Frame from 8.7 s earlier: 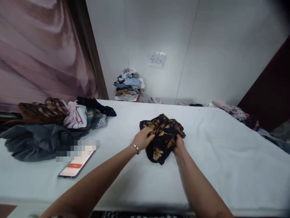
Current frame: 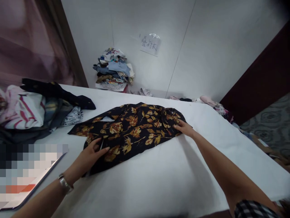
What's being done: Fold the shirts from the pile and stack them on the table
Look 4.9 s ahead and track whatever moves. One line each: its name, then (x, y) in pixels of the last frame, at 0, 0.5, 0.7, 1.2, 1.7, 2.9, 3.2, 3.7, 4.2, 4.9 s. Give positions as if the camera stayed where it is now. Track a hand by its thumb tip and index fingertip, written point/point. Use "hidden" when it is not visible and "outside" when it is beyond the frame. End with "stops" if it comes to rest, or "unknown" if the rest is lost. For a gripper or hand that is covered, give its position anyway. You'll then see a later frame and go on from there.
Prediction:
black shirt with gold floral print: (134, 132) (133, 132) (134, 132) (135, 131) (138, 147) (135, 141) (134, 140) (140, 139) (140, 133) (145, 138)
right hand: (174, 125)/(176, 119) (175, 111)/(173, 113) (178, 103)/(179, 103) (193, 126)/(192, 128) (199, 142)/(198, 139) (182, 127)/(181, 124) (189, 146)/(187, 137) (182, 140)/(180, 132) (176, 142)/(176, 134) (177, 142)/(177, 135)

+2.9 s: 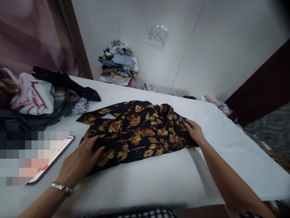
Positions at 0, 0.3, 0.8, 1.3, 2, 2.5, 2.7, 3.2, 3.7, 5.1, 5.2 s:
black shirt with gold floral print: (138, 133) (137, 132) (144, 132) (143, 127) (147, 132) (149, 132) (148, 134) (143, 132) (145, 135) (140, 134) (140, 134)
left hand: (101, 146)/(98, 137) (108, 156)/(111, 144) (130, 133)/(129, 130) (176, 114)/(173, 110) (163, 105)/(164, 105) (148, 115)/(149, 117) (139, 119)/(136, 121) (154, 150)/(155, 151) (112, 123)/(116, 121) (104, 160)/(105, 155) (107, 158)/(112, 147)
right hand: (185, 123)/(184, 120) (190, 142)/(189, 133) (184, 135)/(183, 128) (178, 137)/(178, 130) (178, 137)/(178, 130) (179, 138)/(179, 131) (179, 138)/(179, 131) (180, 137)/(180, 130) (184, 135)/(190, 125) (191, 147)/(187, 144) (191, 146)/(186, 143)

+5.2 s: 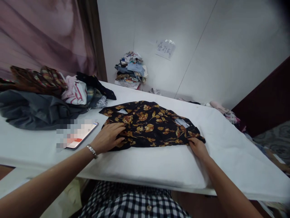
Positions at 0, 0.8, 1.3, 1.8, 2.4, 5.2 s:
left hand: (122, 139)/(126, 132) (112, 127)/(110, 129) (115, 132)/(111, 129) (111, 129)/(110, 126) (128, 132)/(127, 124) (120, 104)/(120, 105)
right hand: (190, 142)/(187, 139) (186, 138)/(183, 134) (169, 140)/(167, 134) (170, 138)/(169, 132) (143, 104)/(141, 103) (177, 79)/(178, 78)

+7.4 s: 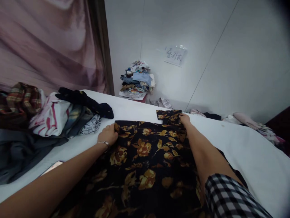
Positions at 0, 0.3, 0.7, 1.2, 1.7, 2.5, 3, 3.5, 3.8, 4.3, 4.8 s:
black shirt with gold floral print: (147, 167) (148, 165) (146, 168) (156, 184) (151, 177) (142, 202) (148, 194) (147, 191) outside (144, 186) (143, 181)
left hand: (116, 130)/(116, 124) (129, 125)/(131, 117) (125, 122)/(126, 122) (107, 182)/(117, 177) (115, 197)/(121, 180) (122, 191)/(127, 166) outside/(152, 217) outside unknown
right hand: (179, 115)/(178, 114) (187, 107)/(187, 105) (203, 109)/(207, 102) (227, 168)/(220, 159) (188, 140)/(192, 141) (167, 194)/(158, 189) (224, 194)/(211, 183) (215, 166)/(205, 161) (232, 172)/(231, 173) (203, 144)/(200, 141) (202, 138)/(203, 140)

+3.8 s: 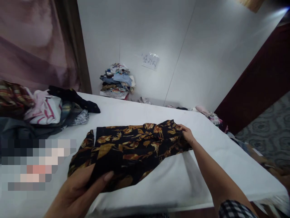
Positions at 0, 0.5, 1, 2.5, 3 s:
black shirt with gold floral print: (135, 150) (131, 150) (130, 150) (132, 144) (133, 145)
left hand: (110, 174)/(117, 163) (95, 137)/(93, 140) (104, 129)/(98, 132) unknown
right hand: (180, 131)/(180, 132) (168, 122)/(167, 121) (169, 121)/(170, 122) (151, 139)/(153, 132) (188, 139)/(187, 136)

